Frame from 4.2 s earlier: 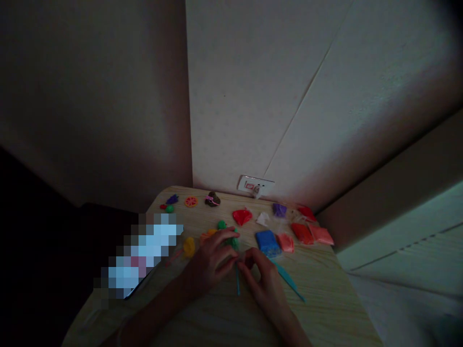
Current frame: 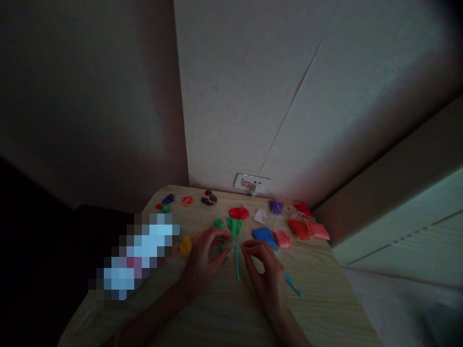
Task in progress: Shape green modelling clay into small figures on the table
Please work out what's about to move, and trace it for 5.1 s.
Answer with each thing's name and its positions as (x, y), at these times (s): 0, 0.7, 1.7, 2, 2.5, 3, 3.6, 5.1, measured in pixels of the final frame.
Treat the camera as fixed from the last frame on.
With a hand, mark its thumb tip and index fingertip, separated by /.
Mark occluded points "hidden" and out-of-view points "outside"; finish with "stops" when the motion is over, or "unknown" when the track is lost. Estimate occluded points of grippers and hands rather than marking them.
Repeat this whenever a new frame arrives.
green modelling clay lump: (234, 226) (228, 222) (209, 222) (175, 205) (201, 221) (223, 236) (230, 231) (236, 231)
clear plastic clay wrapper: (235, 240) (231, 237) (216, 236) (183, 215) (202, 238) (223, 253) (231, 248) (235, 249)
thin teal sculpting tool: (237, 260) (231, 245) (223, 251) (224, 252) (235, 242) (233, 257) stops
left hand: (227, 249)/(230, 240) (223, 240)/(223, 235) (211, 227)/(218, 220) (180, 205)/(186, 206) (199, 216)/(205, 211) (223, 234)/(226, 224) (234, 260)/(226, 222) (227, 251)/(236, 251)
right hand: (247, 254)/(244, 257) (232, 267)/(223, 261) (236, 274)/(221, 274) (239, 280)/(224, 284) (232, 263)/(228, 269) (231, 268)/(235, 261) (240, 256)/(235, 258) (245, 255)/(241, 248)

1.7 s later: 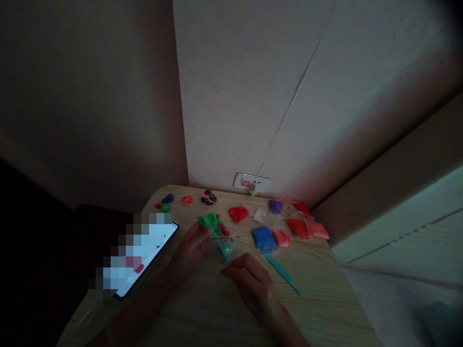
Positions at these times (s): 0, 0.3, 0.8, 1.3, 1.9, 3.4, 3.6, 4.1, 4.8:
green modelling clay lump: (208, 222) (175, 205) (200, 221) (223, 236) (230, 231) (236, 231) (231, 230) (233, 234) (236, 243)
clear plastic clay wrapper: (216, 235) (183, 214) (201, 237) (223, 253) (230, 247) (234, 248) (233, 246) (233, 247) (235, 252)
thin teal sculpting tool: (222, 251) (223, 252) (234, 241) (232, 257) stops
left hand: (210, 227)/(217, 220) (179, 205)/(186, 206) (199, 215)/(204, 210) (222, 234)/(225, 223) (233, 259)/(225, 222) (226, 250)/(235, 250) (222, 250)/(233, 243) (223, 250)/(229, 244) (229, 254)/(234, 238)
right hand: (235, 273)/(220, 274) (238, 280)/(223, 283) (231, 262)/(227, 268) (230, 267)/(234, 260) (239, 256)/(234, 258) (244, 255)/(240, 247) (244, 254)/(239, 252) (243, 255)/(239, 256) (241, 256)/(243, 260)

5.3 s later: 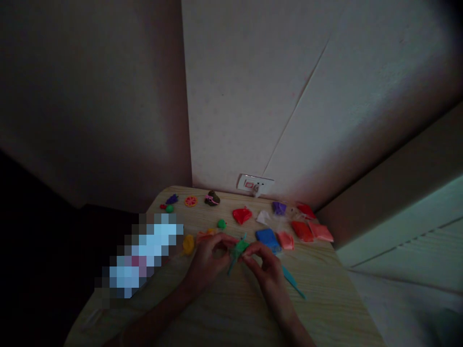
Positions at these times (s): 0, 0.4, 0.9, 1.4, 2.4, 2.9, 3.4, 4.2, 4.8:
green modelling clay lump: (240, 249) (239, 265) (232, 298) (239, 260) (245, 288) (241, 329) (258, 247) (258, 252) (250, 249)
clear plastic clay wrapper: (238, 254) (242, 257) (239, 287) (239, 249) (251, 277) (246, 298) (245, 249) (244, 252) (237, 248)
left hand: (236, 254)/(239, 247) (237, 265)/(240, 260) (236, 293)/(234, 289) (238, 262)/(236, 257) (245, 289)/(254, 285) (230, 301)/(240, 310) (221, 281)/(249, 253) (232, 268)/(251, 247) (228, 253)/(238, 242)
right hand: (242, 255)/(246, 259) (247, 260)/(248, 263) (245, 283)/(244, 287) (251, 255)/(246, 252) (259, 270)/(265, 264) (252, 281)/(256, 272) (276, 244)/(257, 241) (250, 257)/(251, 244) (252, 255)/(249, 242)

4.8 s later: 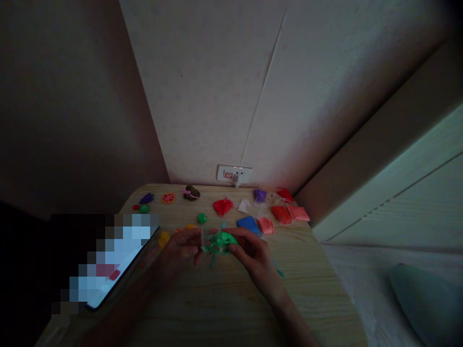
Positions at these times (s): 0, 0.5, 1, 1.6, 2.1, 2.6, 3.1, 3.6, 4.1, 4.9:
green modelling clay lump: (225, 241) (225, 244) (226, 243) (229, 239) (231, 238) (237, 236) (235, 237) (233, 241) (239, 239) (239, 241)
left hand: (201, 248)/(213, 235) (199, 241)/(206, 242) (198, 237)/(201, 251) (200, 227)/(199, 241) (197, 226)/(197, 246) (206, 233)/(203, 248) (205, 231)/(206, 247) (208, 233)/(208, 247) (206, 233)/(210, 246) (202, 236)/(222, 227)
right hand: (227, 247)/(224, 234) (229, 244)/(225, 238) (234, 239)/(228, 238) (238, 236)/(234, 235) (241, 234)/(236, 233) (243, 232)/(241, 230) (234, 238)/(233, 232) (227, 245)/(225, 236) (231, 239)/(231, 236) (233, 240)/(232, 240)

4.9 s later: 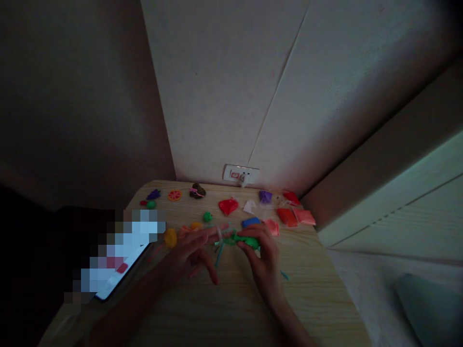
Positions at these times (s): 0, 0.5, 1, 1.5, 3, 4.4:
green modelling clay lump: (247, 241) (254, 240) (248, 240) (252, 242) (236, 246) (241, 243)
clear plastic clay wrapper: (224, 235) (227, 235) (228, 239) (234, 251) (226, 240) (224, 240)
left hand: (210, 234)/(229, 226) (217, 241)/(230, 226) (224, 248)/(235, 236) (230, 267)/(240, 249) (227, 254)/(233, 233) (222, 242)/(225, 237)
right hand: (240, 240)/(239, 239) (247, 238)/(246, 238) (245, 238)/(243, 238) (245, 239)/(243, 241) (230, 255)/(228, 241) (233, 245)/(232, 239)

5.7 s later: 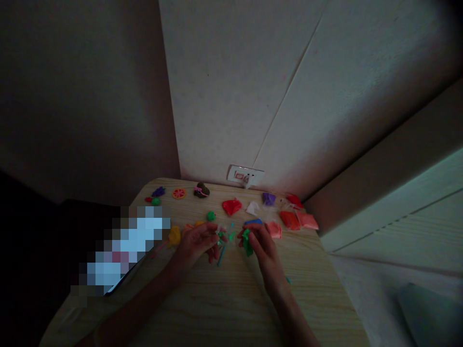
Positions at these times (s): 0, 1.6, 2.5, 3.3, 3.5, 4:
green modelling clay lump: (247, 242) (247, 250) (247, 255) (253, 258) (254, 259) (258, 262)
clear plastic clay wrapper: (226, 236) (225, 242) (226, 238) (228, 240) (227, 241) (231, 247)
left hand: (222, 235)/(221, 234) (219, 232)/(223, 236) (221, 238)/(224, 233) (217, 243)/(225, 240) (215, 239)/(222, 240) (218, 242)/(219, 244)
right hand: (248, 234)/(246, 231) (251, 231)/(238, 242) (235, 246)/(239, 258) (237, 245)/(243, 262) (236, 246)/(245, 266) (244, 249)/(251, 268)

